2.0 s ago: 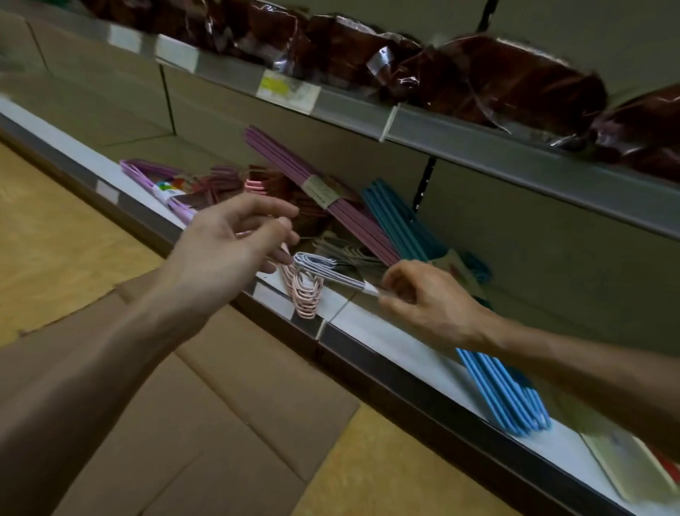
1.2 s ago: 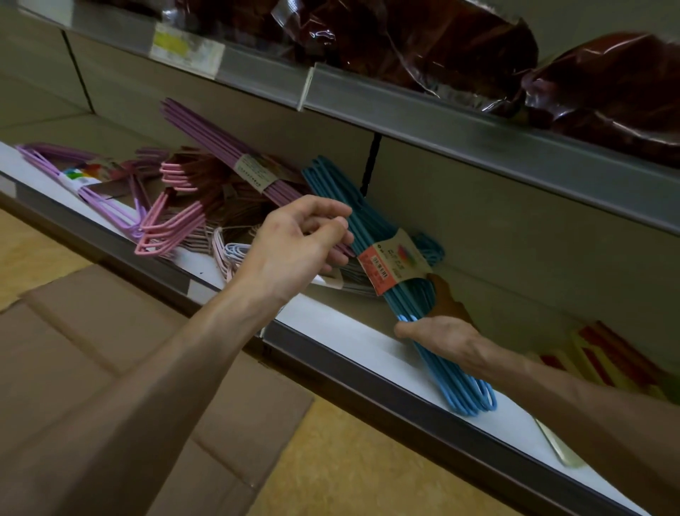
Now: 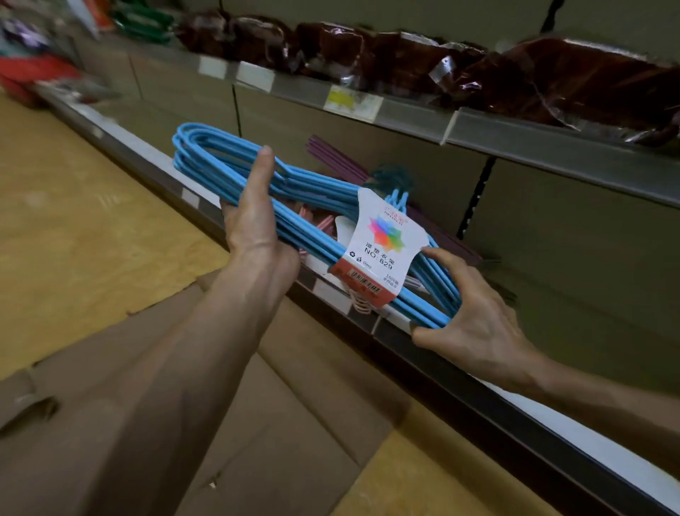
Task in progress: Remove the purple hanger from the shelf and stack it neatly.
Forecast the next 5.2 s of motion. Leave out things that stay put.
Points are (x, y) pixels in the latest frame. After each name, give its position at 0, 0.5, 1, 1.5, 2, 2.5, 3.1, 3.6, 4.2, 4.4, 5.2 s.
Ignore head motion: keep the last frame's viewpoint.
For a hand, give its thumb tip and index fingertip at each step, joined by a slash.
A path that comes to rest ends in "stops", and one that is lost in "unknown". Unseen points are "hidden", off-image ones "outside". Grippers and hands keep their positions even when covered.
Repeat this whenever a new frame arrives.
bundle of blue hangers: (345, 232) (190, 257) (43, 310) (37, 372) outside outside outside outside outside outside outside
left hand: (279, 144)/(270, 170) (39, 132)/(86, 142) outside outside outside outside outside outside outside outside (83, 259)/(103, 260)
right hand: (410, 337)/(422, 247) (250, 354)/(291, 235) (174, 280)/(142, 306) (87, 358)/(98, 337) outside/(8, 403) outside outside outside outside outside (192, 414)/(188, 417)

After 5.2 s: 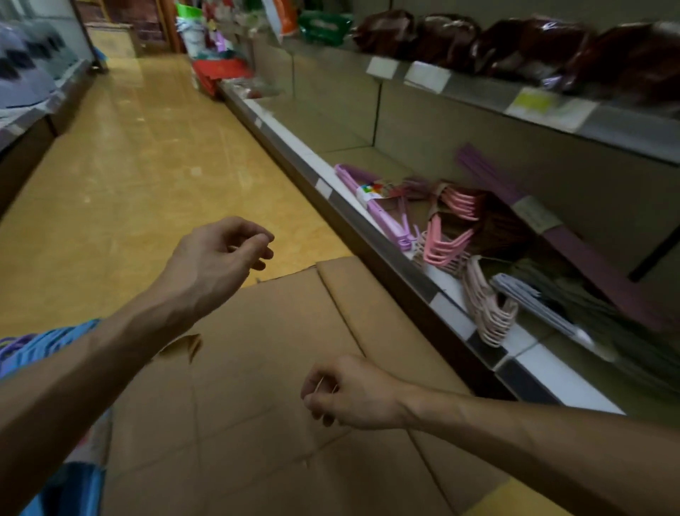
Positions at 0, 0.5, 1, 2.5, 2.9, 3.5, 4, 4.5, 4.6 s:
bundle of purple hangers: (537, 216) (537, 216) (539, 217) (555, 188) (543, 217) (565, 225) (579, 205) (502, 219) (466, 224)
left hand: (261, 231)/(273, 235) (350, 209)/(363, 205) (409, 218)/(424, 214) (391, 222)/(409, 216) (416, 214)/(432, 210) (446, 229)/(464, 225) (457, 221)/(475, 217) (419, 208)/(433, 206) (389, 197)/(404, 197)
right hand: (310, 394)/(305, 395) (475, 242)/(472, 240) (551, 270)/(594, 240) (624, 245)/(626, 223) (612, 278)/(606, 267) (615, 286)/(619, 267) (644, 280)/(648, 257) (568, 300)/(578, 288) (533, 299)/(545, 284)

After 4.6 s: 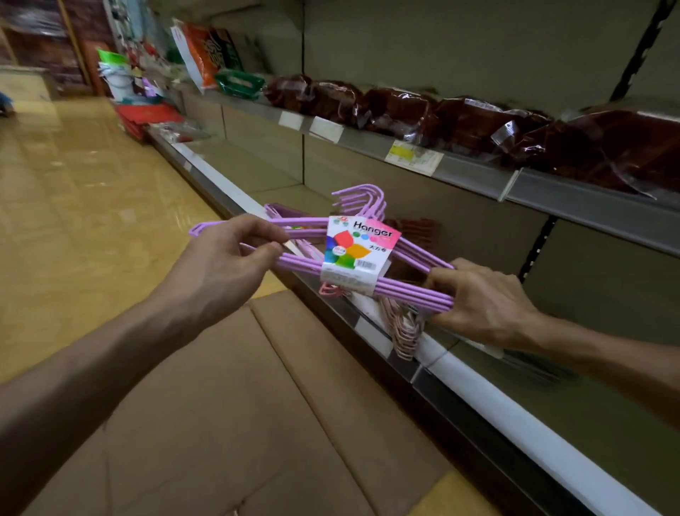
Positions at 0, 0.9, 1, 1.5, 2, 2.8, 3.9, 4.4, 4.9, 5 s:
bundle of purple hangers: (353, 255) (171, 369) (164, 371) (159, 380) (192, 386) (106, 468) outside (23, 409) stops
bundle of purple hangers: (282, 213) (282, 213) (282, 213) (282, 213) (282, 213) (282, 213) (282, 213) (282, 213) (282, 213) (288, 233)
left hand: (279, 238)/(293, 237) (77, 337)/(66, 344) (60, 336)/(58, 342) (45, 346)/(60, 342) (97, 342)/(122, 281) (31, 341)/(25, 354) outside (108, 312)/(117, 293) (228, 258)/(232, 246) (237, 250)/(241, 238)
right hand: (422, 313)/(429, 299) (231, 426)/(245, 351) (223, 398)/(246, 352) (170, 396)/(202, 410) (155, 442)/(161, 436) outside outside (197, 388)/(196, 386) (299, 253)/(298, 248) (308, 254)/(310, 251)

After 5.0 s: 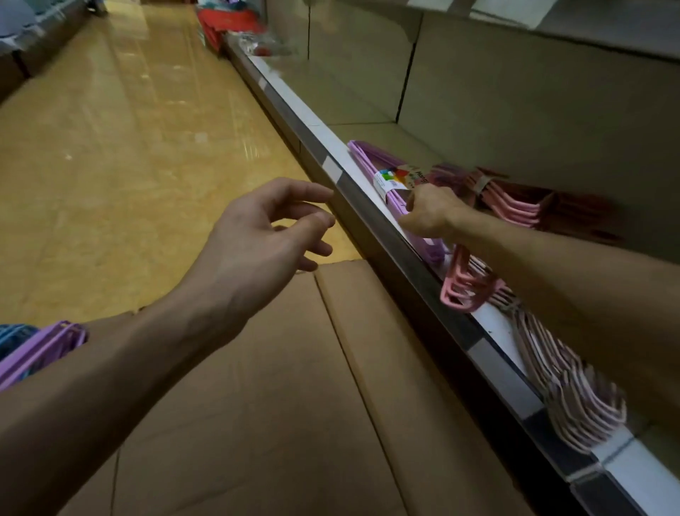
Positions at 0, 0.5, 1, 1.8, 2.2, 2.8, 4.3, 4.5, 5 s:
bundle of purple hangers: (393, 186) (399, 184) (400, 173) (336, 132) (216, 143) outside outside hidden hidden
left hand: (326, 206)/(334, 185) (342, 187)/(351, 169) (333, 175)/(345, 160) (267, 203)/(279, 187) (88, 114)/(85, 141) outside outside unknown
right hand: (411, 222)/(413, 218) (409, 237)/(420, 224) (401, 214)/(422, 213) (364, 215)/(372, 194) (313, 301)/(342, 252) outside/(192, 387) outside outside unknown

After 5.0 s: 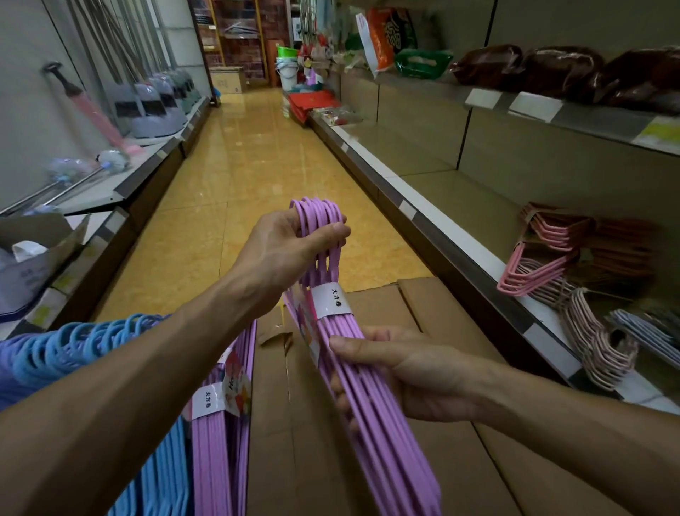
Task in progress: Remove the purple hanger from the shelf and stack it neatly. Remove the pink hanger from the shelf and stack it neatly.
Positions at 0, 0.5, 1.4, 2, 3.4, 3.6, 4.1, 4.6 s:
bundle of purple hangers: (340, 340) (323, 353) (257, 398) (240, 413) (255, 430) stops
left hand: (346, 229)/(344, 228) (345, 245)/(346, 246) (274, 287)/(264, 274) (239, 322)/(231, 306) (463, 264)/(467, 255) (473, 238)/(481, 232) (488, 222)/(502, 211) (501, 222)/(517, 215)
right hand: (327, 350)/(315, 354) (313, 382)/(293, 369) (251, 421)/(249, 399) (234, 437)/(230, 423) (507, 296)/(504, 306) (537, 275)/(540, 275) (559, 211)/(557, 226) (584, 220)/(583, 219)

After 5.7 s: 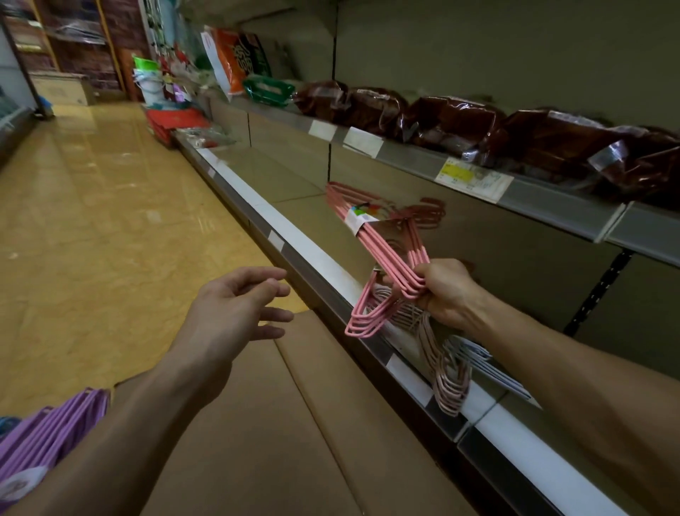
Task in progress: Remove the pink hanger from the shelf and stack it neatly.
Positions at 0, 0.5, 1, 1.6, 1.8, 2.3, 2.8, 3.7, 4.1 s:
bundle of pink hangers: (374, 226) (203, 275) outside outside outside (57, 385) (12, 503) outside outside
left hand: (274, 280)/(287, 270) (178, 270)/(170, 283) outside/(16, 247) outside/(59, 237) (26, 232)/(86, 256) outside/(11, 280) (120, 260)/(130, 286) (98, 328)/(107, 341) (60, 353)/(26, 393)
right hand: (408, 275)/(395, 278) (303, 346)/(280, 340) (151, 426)/(131, 383) (89, 277)/(98, 327) (77, 306)/(136, 323) (144, 388)/(151, 393) (51, 487)/(108, 468) outside outside

